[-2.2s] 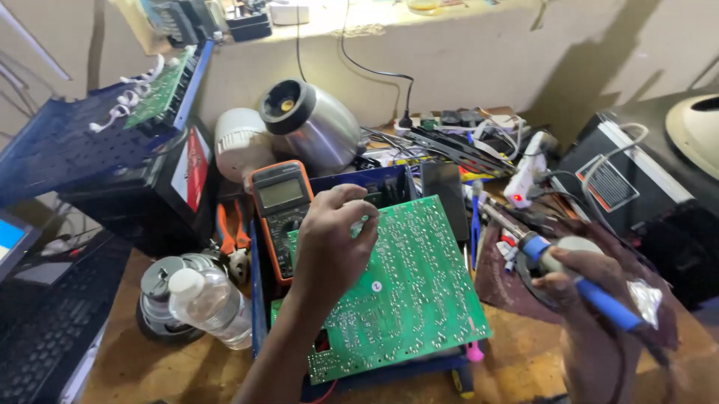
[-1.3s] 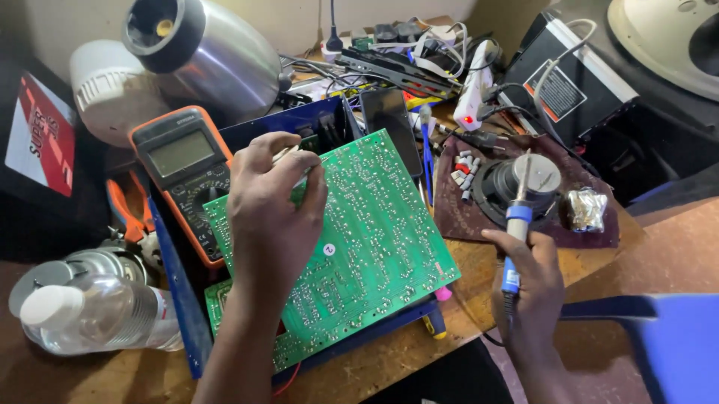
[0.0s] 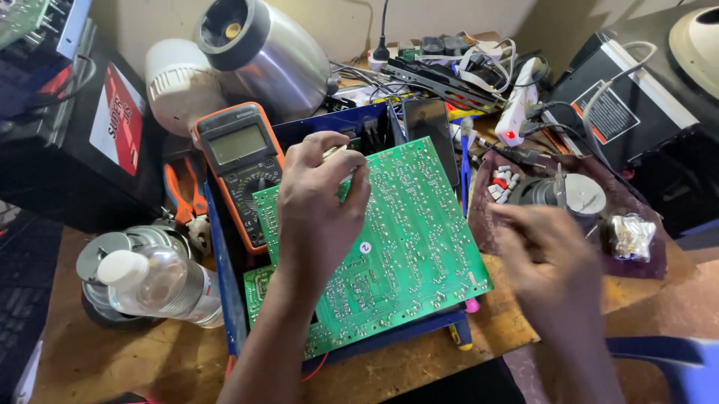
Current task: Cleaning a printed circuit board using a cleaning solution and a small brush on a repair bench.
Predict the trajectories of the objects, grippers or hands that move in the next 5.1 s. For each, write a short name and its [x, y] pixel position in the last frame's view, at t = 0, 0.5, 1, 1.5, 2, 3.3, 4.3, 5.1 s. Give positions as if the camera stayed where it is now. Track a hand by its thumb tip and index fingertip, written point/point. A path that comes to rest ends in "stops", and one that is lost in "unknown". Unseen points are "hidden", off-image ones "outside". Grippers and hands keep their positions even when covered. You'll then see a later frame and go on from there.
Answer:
white spool of solder wire: [336, 157] [333, 171] [357, 163] [365, 144] [357, 154] [330, 164] stops
left hand: [362, 169]/[364, 167] [353, 159]/[356, 160] [381, 158]/[381, 151] [397, 139]/[392, 127] [370, 159]/[380, 149] [349, 158]/[351, 159] stops
right hand: [501, 237]/[492, 212] [391, 128]/[384, 124] [377, 155]/[375, 147] [396, 133]/[397, 133] [395, 147]/[398, 149] [383, 153]/[379, 155] stops

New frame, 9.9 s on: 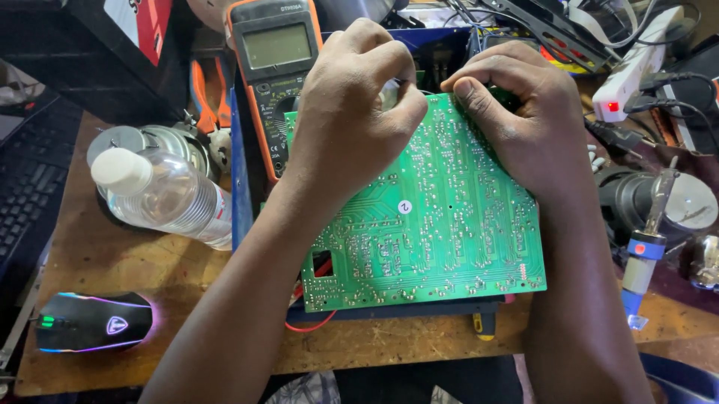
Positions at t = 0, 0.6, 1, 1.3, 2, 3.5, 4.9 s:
white spool of solder wire: [389, 94] [390, 95] [389, 95] [389, 94] [388, 95] [347, 186] [295, 210]
left hand: [416, 88]/[407, 89] [416, 88]/[407, 89] [415, 88]/[408, 88] [416, 88]/[406, 93] [415, 89]/[405, 91] [381, 197]/[376, 201] [337, 221]/[329, 204]
right hand: [457, 83]/[447, 90] [457, 82]/[448, 90] [456, 82]/[447, 90] [457, 82]/[447, 91] [488, 60]/[474, 69] [427, 200]/[417, 194] [513, 193]/[520, 159]

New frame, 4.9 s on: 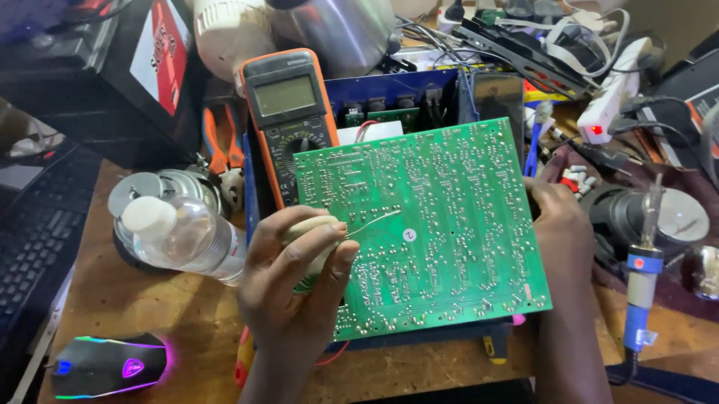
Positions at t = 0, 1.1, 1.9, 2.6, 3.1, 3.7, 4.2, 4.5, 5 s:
white spool of solder wire: [311, 238] [544, 224] [551, 227] [551, 227] [551, 227] hidden hidden hidden hidden
blue toothbrush: [534, 144] [534, 144] [554, 119] [449, 196] [462, 198] [462, 199] [463, 196] [465, 198] [484, 197]
clear plastic bottle with white cap: [189, 239] [189, 239] [189, 239] [246, 198] [289, 155] [290, 158] [289, 159] [292, 160] [311, 135]
left hand: [349, 247]/[341, 231] [422, 256]/[421, 218] [232, 292]/[240, 280] [266, 226]/[227, 157] [306, 168]/[353, 105] [304, 169]/[354, 106] [302, 172]/[353, 111] [312, 172]/[358, 112] [327, 154]/[385, 95]
right hand: [510, 212]/[514, 180] [535, 245]/[543, 214] [562, 130]/[571, 101] [453, 233]/[455, 174] [467, 231]/[470, 195] [469, 234]/[468, 197] [472, 231]/[471, 195] [475, 233]/[473, 194] [489, 228]/[487, 192]

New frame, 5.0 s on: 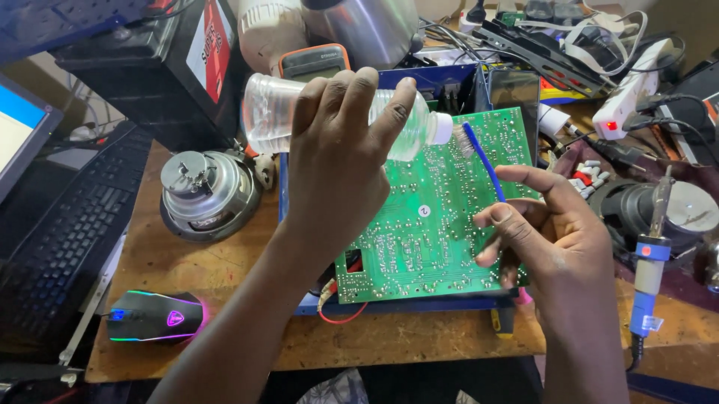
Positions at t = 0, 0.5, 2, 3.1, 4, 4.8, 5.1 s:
blue toothbrush: [492, 176] [494, 172] [492, 173] [509, 172] [457, 169] [423, 165] [380, 179]
clear plastic bottle with white cap: [340, 118] [342, 123] [344, 125] [300, 122] [274, 173] [253, 205] [271, 217]
left hand: [353, 136]/[406, 84] [354, 142]/[406, 86] [353, 145]/[404, 84] [318, 164]/[263, 79] [325, 203]/[246, 139] [266, 194]/[235, 148] [281, 202]/[274, 166]
right hand: [496, 205]/[496, 174] [497, 200]/[496, 167] [497, 202]/[496, 170] [511, 203]/[515, 171] [480, 196]/[477, 168] [443, 195]/[438, 164] [402, 218]/[390, 179]

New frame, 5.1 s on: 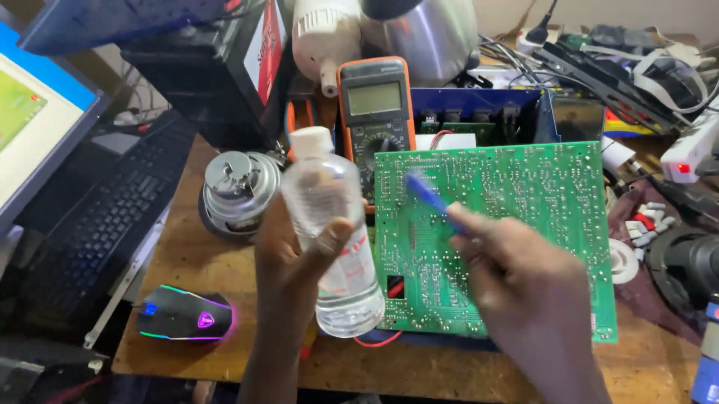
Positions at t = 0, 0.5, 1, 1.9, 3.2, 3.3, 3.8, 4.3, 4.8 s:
blue toothbrush: [443, 206] [424, 217] [450, 239] [558, 257] [453, 331] [496, 289] [486, 280] [466, 300] [460, 262]
clear plastic bottle with white cap: [334, 238] [339, 246] [341, 247] [361, 259] [314, 243] [311, 242] [330, 243] [339, 245] [339, 247]
left hand: [345, 224]/[335, 182] [347, 233]/[339, 189] [352, 235]/[345, 189] [387, 251]/[376, 199] [350, 276]/[307, 188] [349, 280]/[305, 191] [362, 269]/[328, 215] [370, 264]/[329, 192] [368, 268]/[329, 197]
right hand: [459, 248]/[451, 207] [454, 257]/[435, 222] [480, 281]/[468, 242] [585, 305]/[579, 268] [497, 375]/[471, 337] [530, 336]/[522, 292] [518, 322]/[507, 283] [534, 354]/[485, 300] [490, 300]/[476, 264]

